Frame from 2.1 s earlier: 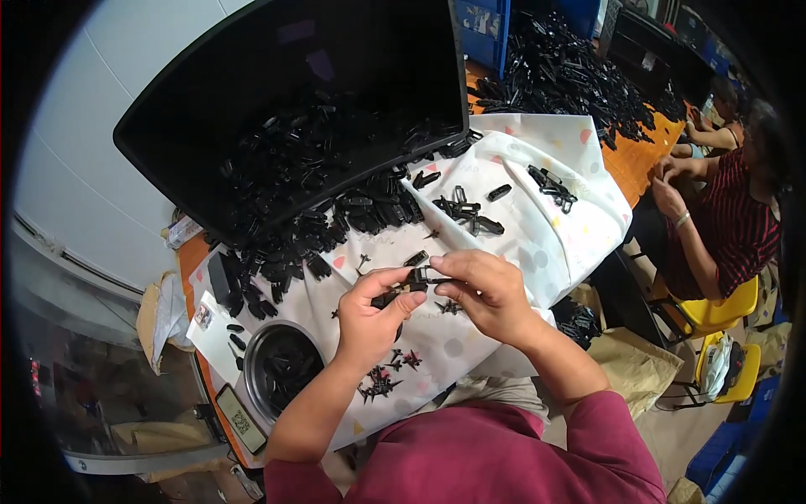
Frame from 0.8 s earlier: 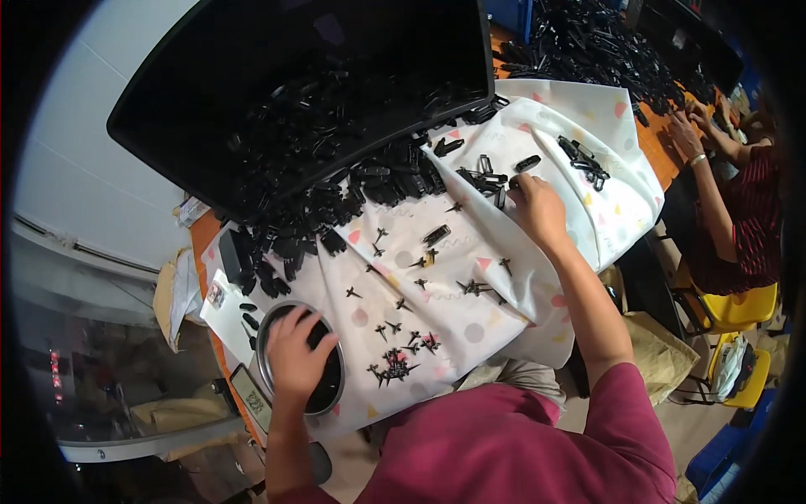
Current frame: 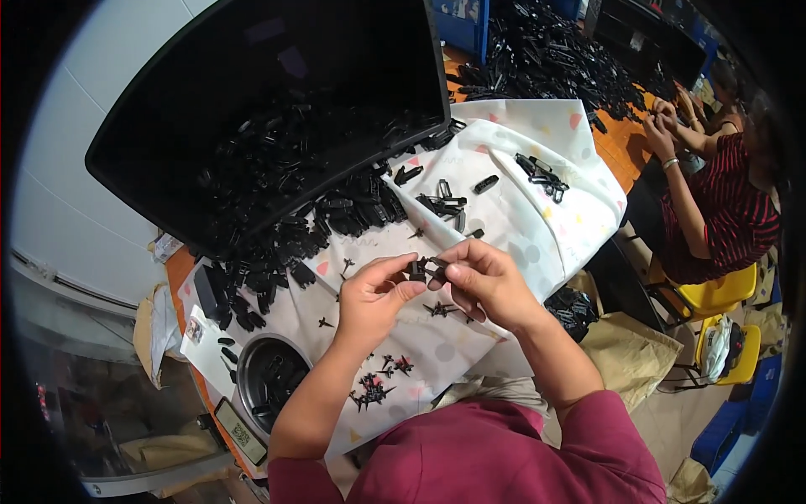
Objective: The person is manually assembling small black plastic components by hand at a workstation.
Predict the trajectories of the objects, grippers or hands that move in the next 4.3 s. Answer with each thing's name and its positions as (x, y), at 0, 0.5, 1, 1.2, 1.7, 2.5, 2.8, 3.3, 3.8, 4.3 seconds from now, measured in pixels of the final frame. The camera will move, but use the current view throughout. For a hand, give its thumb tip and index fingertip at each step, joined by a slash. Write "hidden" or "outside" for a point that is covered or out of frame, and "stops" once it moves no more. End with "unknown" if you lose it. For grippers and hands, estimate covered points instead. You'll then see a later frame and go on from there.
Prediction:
black oblong plastic piece: (417, 270) (415, 288) (420, 274) hidden hidden hidden hidden hidden hidden hidden
black plastic slotted frame: (437, 268) (432, 285) (433, 277) hidden hidden hidden hidden hidden hidden hidden
black plastic slotted frame: (475, 234) (475, 234) (475, 234) (465, 225) (469, 220) (441, 277) (428, 264) hidden hidden hidden
black plastic shell: hidden hidden hidden hidden (407, 215) (425, 281) (414, 270) hidden hidden hidden
left hand: (421, 286)/(415, 256) (418, 303)/(414, 278) (405, 269)/(414, 261) (404, 231)/(407, 223) (413, 228)/(408, 209) (423, 290)/(424, 262) (424, 270)/(423, 250) (367, 216)/(364, 202) (387, 238)/(371, 231) (400, 234)/(399, 226)
right hand: (451, 264)/(440, 262) (437, 278)/(437, 283) (431, 282)/(431, 277) (458, 240)/(456, 238) (477, 234)/(472, 226) (449, 274)/(460, 289) (432, 276)/(437, 275) (451, 217)/(448, 204) (477, 227)/(474, 214) (489, 225)/(480, 206)

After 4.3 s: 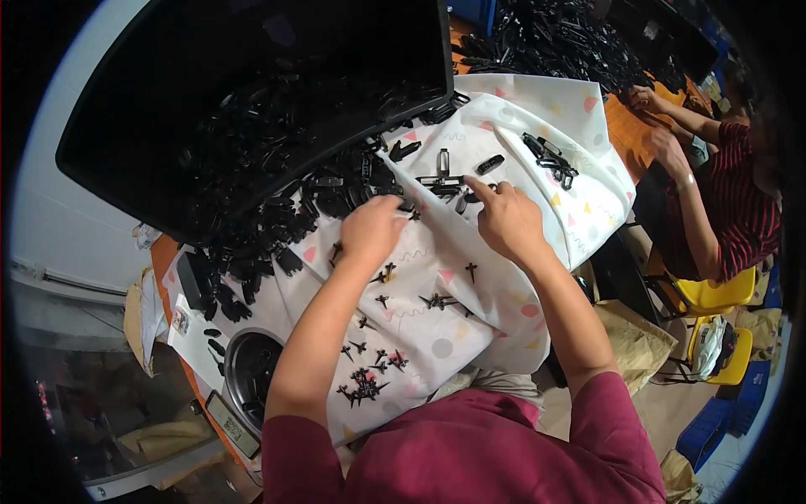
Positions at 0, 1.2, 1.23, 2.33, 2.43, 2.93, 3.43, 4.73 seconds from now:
black plastic shell: (404, 205) (421, 254) (422, 254) (417, 276) (415, 272) (390, 283) hidden hidden
black plastic slotted frame: hidden (448, 242) (449, 245) (435, 278) (432, 273) (405, 287) hidden hidden
black oblong plastic piece: hidden hidden hidden (365, 253) (365, 253) (365, 253) (378, 244) (398, 281)
left hand: (394, 217)/(393, 208) (427, 267)/(421, 238) (424, 265)/(418, 236) (421, 289)/(415, 264) (420, 285)/(412, 256) (372, 278)/(384, 268) (353, 206)/(345, 204) (375, 279)/(390, 264)
right hand: (492, 211)/(483, 189) (454, 267)/(453, 239) (460, 261)/(461, 231) (465, 295)/(445, 274) (459, 293)/(439, 273) (403, 299)/(401, 281) (390, 258)/(386, 245) (404, 292)/(408, 282)

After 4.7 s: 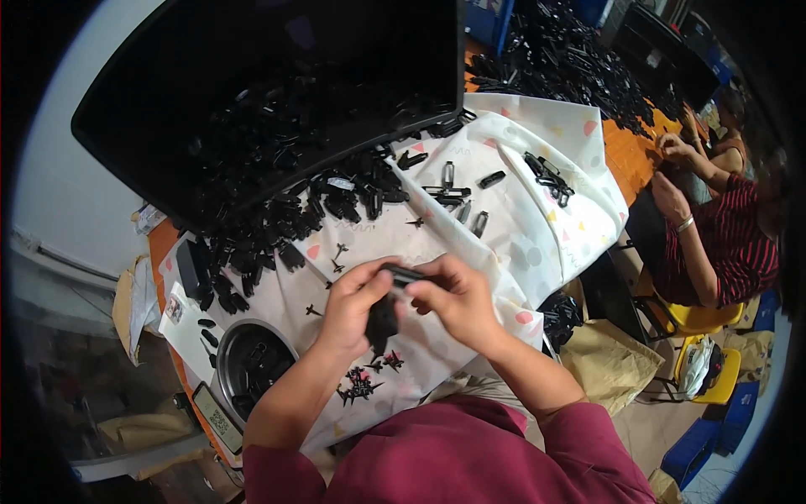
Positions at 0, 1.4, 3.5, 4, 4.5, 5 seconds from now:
black plastic slotted frame: (480, 223) (420, 231) hidden hidden hidden hidden
black plastic shell: hidden (407, 244) (396, 242) (390, 248) (381, 256) (388, 281)
black plastic shell: hidden (399, 198) (399, 198) (411, 201) (420, 241) (425, 270)
black plastic slotted frame: hidden hidden hidden (481, 201) (447, 243) (447, 269)
left hand: (385, 273)/(399, 261) (412, 260)/(398, 243) (373, 225)/(381, 220) (410, 215)/(402, 205) (420, 259)/(413, 227) (426, 288)/(425, 257)
right hand: (410, 287)/(415, 279) (423, 249)/(422, 227) (457, 224)/(456, 221) (473, 212)/(481, 204) (455, 257)/(454, 228) (466, 287)/(459, 261)

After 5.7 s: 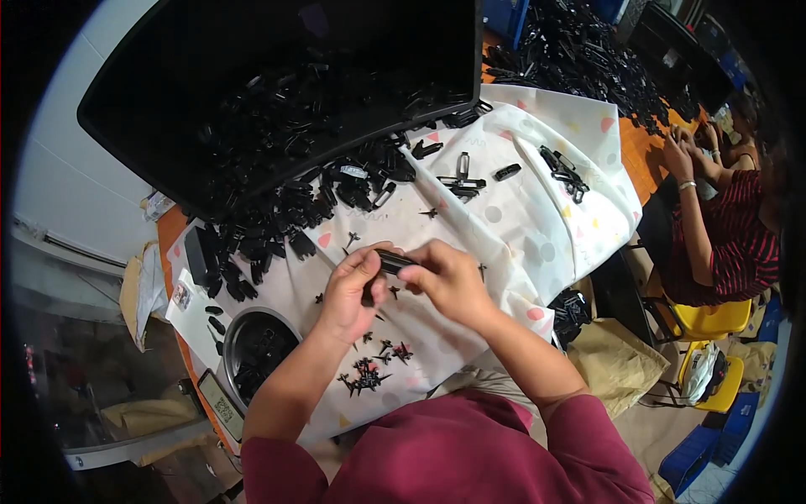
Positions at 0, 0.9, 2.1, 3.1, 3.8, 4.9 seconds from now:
black plastic shell: hidden (388, 221) (407, 259) hidden hidden hidden
black plastic slotted frame: hidden (409, 219) (429, 261) hidden hidden hidden
black plastic shell: hidden hidden hidden hidden (411, 248) (409, 231)
black plastic slotted frame: hidden hidden hidden (489, 209) (437, 241) (412, 235)
left hand: (373, 250)/(390, 247) (382, 225)/(378, 205) (406, 259)/(411, 241) (360, 186)/(358, 176) (406, 259)/(398, 223) (390, 211)/(397, 205)
right hand: (406, 268)/(410, 263) (421, 214)/(409, 211) (418, 274)/(430, 254) (491, 215)/(495, 205) (437, 256)/(435, 225) (433, 231)/(437, 226)

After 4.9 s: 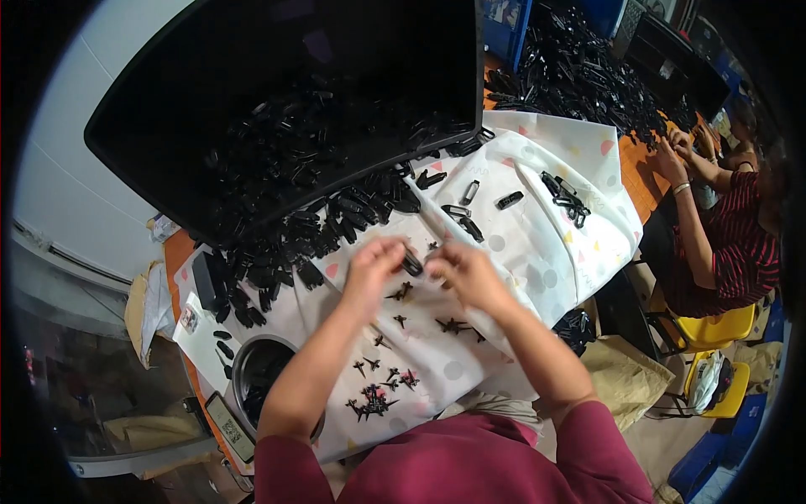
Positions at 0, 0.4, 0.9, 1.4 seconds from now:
black plastic shell: hidden hidden (408, 245) (414, 284)
black plastic slotted frame: (471, 228) (469, 228) (443, 252) (436, 290)
left hand: (392, 244)/(398, 237) (373, 218)/(360, 222) (394, 265)/(403, 240) (415, 298)/(412, 266)
right hand: (434, 262)/(438, 257) (471, 235)/(482, 233) (443, 251)/(441, 225) (453, 272)/(442, 280)

